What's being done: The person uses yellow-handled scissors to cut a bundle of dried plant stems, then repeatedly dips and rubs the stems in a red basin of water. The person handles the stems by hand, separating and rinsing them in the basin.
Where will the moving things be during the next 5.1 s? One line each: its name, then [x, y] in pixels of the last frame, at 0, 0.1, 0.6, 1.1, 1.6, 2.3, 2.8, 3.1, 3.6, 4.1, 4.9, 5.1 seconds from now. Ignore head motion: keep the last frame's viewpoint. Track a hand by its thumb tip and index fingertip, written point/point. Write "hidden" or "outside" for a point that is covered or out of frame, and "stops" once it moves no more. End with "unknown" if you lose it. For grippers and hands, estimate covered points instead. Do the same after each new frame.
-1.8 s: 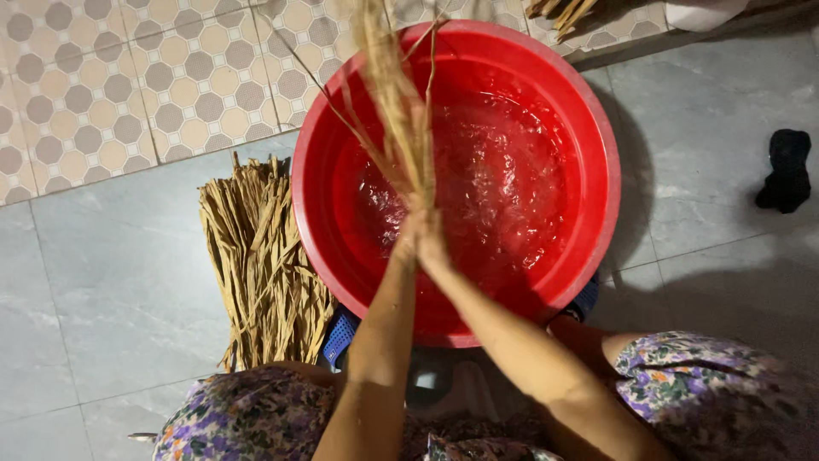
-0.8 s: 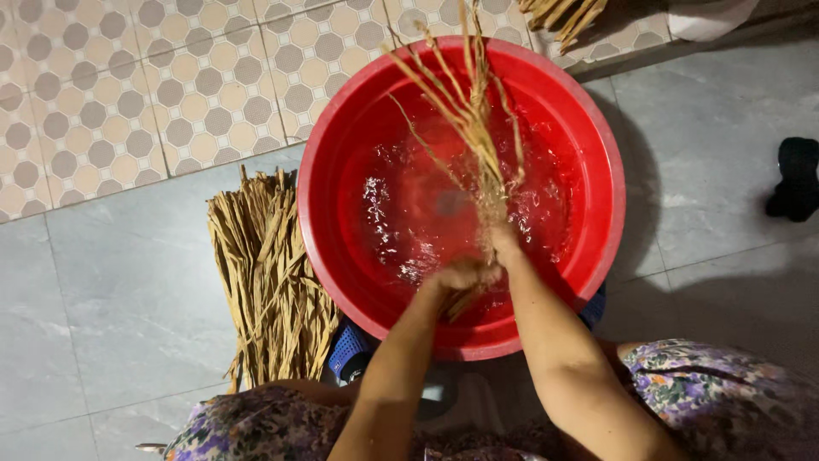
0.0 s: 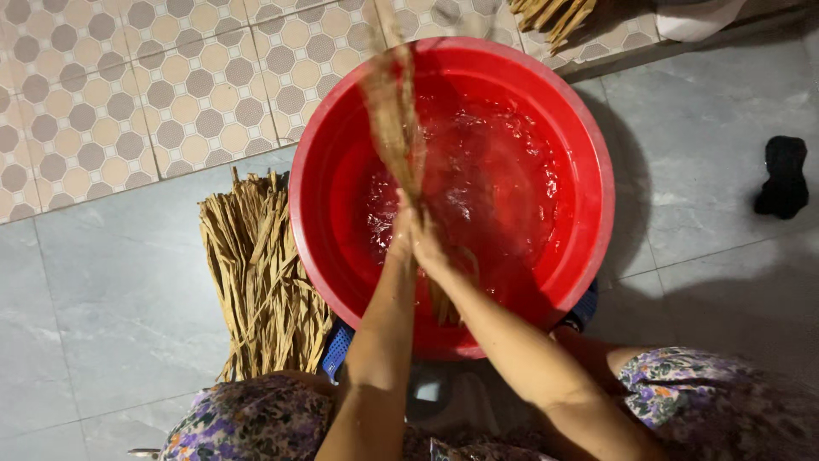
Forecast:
bundle of dried plant stems: [404, 166] [403, 171] [470, 172] [447, 190] [430, 192] [471, 222] [439, 247] [458, 244] [456, 252] [466, 277] [426, 163] [411, 160]
left hand: [404, 173]/[437, 189] [408, 178]/[438, 192] [461, 219]/[455, 209] [429, 182]/[469, 192] [418, 186]/[449, 188] [474, 228]/[470, 227] [421, 167]/[452, 188] [446, 181]/[461, 184] [454, 190]/[464, 185] [472, 216]/[475, 231] [395, 146]/[363, 140] [423, 203]/[404, 208]
right hand: [408, 196]/[408, 193] [410, 192]/[411, 193] [442, 174]/[476, 162] [437, 184]/[444, 172] [426, 187]/[417, 166] [451, 163]/[462, 156] [408, 190]/[419, 177] [439, 155]/[440, 144] [455, 160]/[445, 158] [431, 177]/[436, 157] [484, 159]/[476, 168] [430, 197]/[445, 194]

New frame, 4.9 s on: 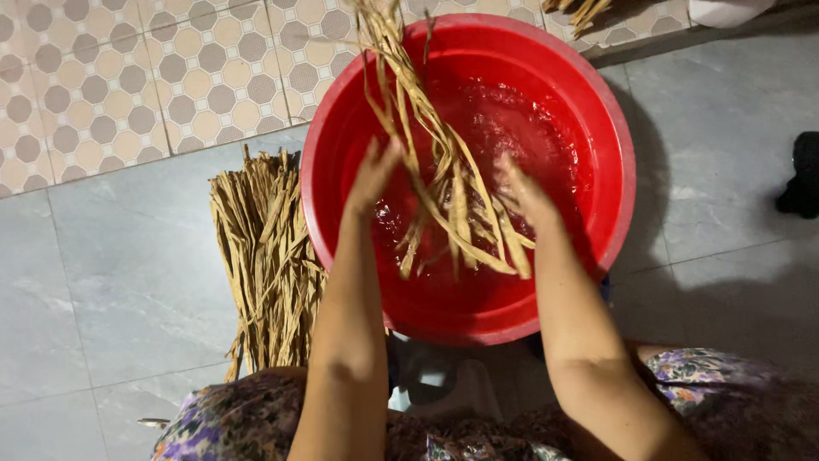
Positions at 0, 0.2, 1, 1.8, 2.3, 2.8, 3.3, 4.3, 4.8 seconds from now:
bundle of dried plant stems: [439, 147] [423, 144] [404, 144] [433, 158] [417, 139] [413, 135] [440, 146] [449, 139] [431, 121]
left hand: [408, 128]/[375, 122] [434, 189]/[414, 193] [424, 184]/[443, 184] [430, 205]/[432, 209] [443, 188]/[462, 185] [425, 188]/[447, 193] [440, 195]/[457, 204] [458, 201]/[458, 202] [445, 197]/[441, 196]
right hand: [499, 145]/[490, 155] [442, 183]/[457, 180] [410, 174]/[408, 183] [467, 200]/[468, 200] [421, 191]/[421, 184] [413, 189]/[409, 188] [454, 187]/[462, 187] [465, 171]/[482, 170] [478, 160]/[479, 170]

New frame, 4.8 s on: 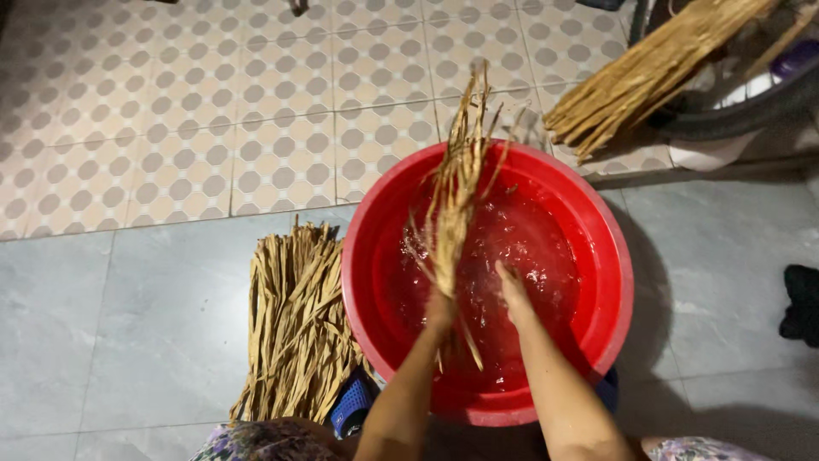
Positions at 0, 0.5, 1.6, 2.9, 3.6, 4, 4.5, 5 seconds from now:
bundle of dried plant stems: [452, 218] [494, 252] [457, 244] [431, 255] [498, 313] [434, 303] [438, 313] [474, 329]
left hand: [458, 284]/[454, 284] [464, 263]/[468, 272] [467, 257]/[460, 260] [431, 252]/[454, 257] [501, 322]/[498, 312] [426, 246]/[451, 251] [439, 252]/[450, 246] [490, 293]/[490, 303]
right hand: [491, 254]/[490, 264] [475, 260]/[478, 265] [478, 254]/[481, 255] [432, 263]/[419, 249] [480, 272]/[475, 274] [419, 270]/[422, 258] [429, 263]/[428, 256] [442, 270]/[482, 247]

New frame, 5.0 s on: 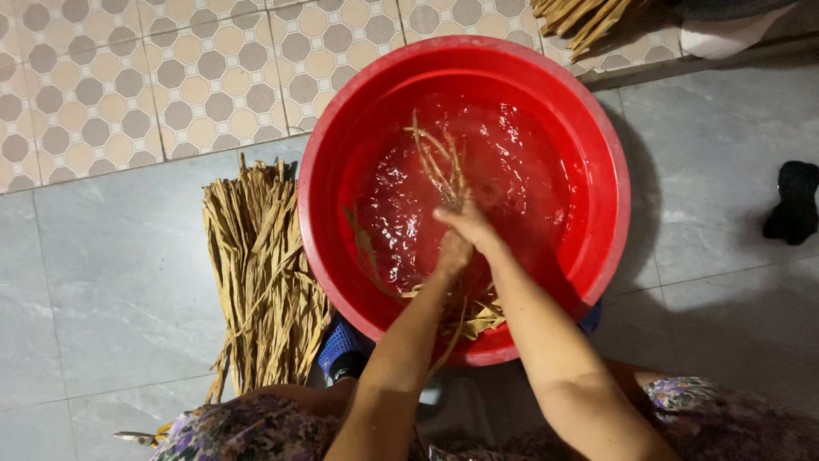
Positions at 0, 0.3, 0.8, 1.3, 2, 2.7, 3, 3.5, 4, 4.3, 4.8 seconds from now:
bundle of dried plant stems: [461, 256] [471, 238] [427, 148] [413, 163] [435, 147] [431, 161] [393, 165] [394, 145] [425, 141] [426, 150] [419, 158]
left hand: [476, 217]/[476, 227] [497, 181]/[498, 196] [397, 139]/[359, 136] [424, 219]/[426, 217] [445, 182]/[469, 181] [428, 210]/[415, 210] [409, 200]/[423, 191] [408, 175]/[432, 178] [432, 198]/[426, 185] [434, 206]/[433, 211] [431, 203]/[441, 213]
right hand: [422, 197]/[465, 167] [476, 129]/[466, 137] [503, 154]/[508, 162] [458, 205]/[457, 209] [451, 174]/[448, 186] [492, 186]/[488, 188] [387, 207]/[414, 181] [413, 182]/[409, 174] [459, 177]/[452, 168] [442, 210]/[444, 202] [444, 210]/[445, 203]

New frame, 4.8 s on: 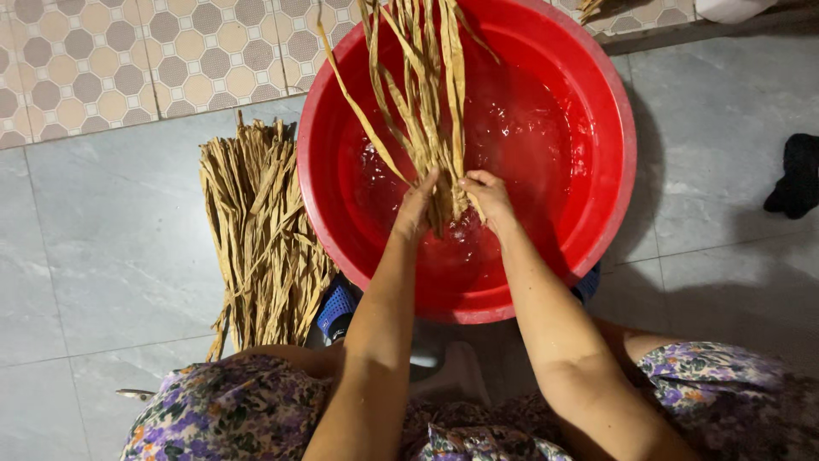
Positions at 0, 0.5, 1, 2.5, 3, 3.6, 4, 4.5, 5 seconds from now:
bundle of dried plant stems: [426, 115] [424, 118] [430, 118] [427, 123] [424, 122] [426, 116] [409, 115] [398, 129] [383, 130]
left hand: [437, 163]/[447, 175] [439, 171]/[446, 175] [429, 172]/[441, 172] [429, 177]/[435, 177] [422, 171]/[428, 179] [449, 170]/[446, 180] [441, 178]/[441, 173] [430, 194]/[430, 189] [423, 181]/[423, 170]
right hand: [451, 171]/[452, 164] [467, 146]/[470, 143] [455, 162]/[460, 159] [433, 154]/[432, 149] [428, 176]/[433, 174] [480, 159]/[472, 157] [446, 150]/[442, 143] [445, 102]/[474, 49] [429, 156]/[419, 144]

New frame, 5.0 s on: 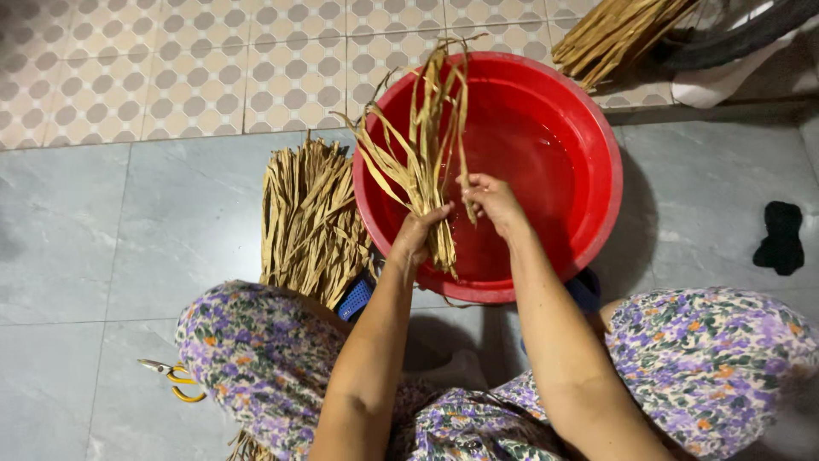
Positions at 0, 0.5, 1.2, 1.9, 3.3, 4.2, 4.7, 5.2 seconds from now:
bundle of dried plant stems: [424, 160] [425, 160] [453, 157] [474, 169] [441, 136] [479, 169] [486, 166] [451, 146]
left hand: [451, 204]/[451, 198] [457, 188]/[457, 181] [454, 206]/[450, 204] [457, 211]/[456, 226] [419, 180]/[418, 195] [420, 226]/[420, 232] [461, 240]/[446, 248] [432, 210]/[434, 215]
right hand: [459, 184]/[451, 175] [462, 203]/[454, 202] [472, 218]/[478, 206] [443, 245]/[435, 248] [547, 132]/[521, 150] [588, 135]/[526, 134] [461, 168]/[458, 173] [562, 141]/[508, 143]

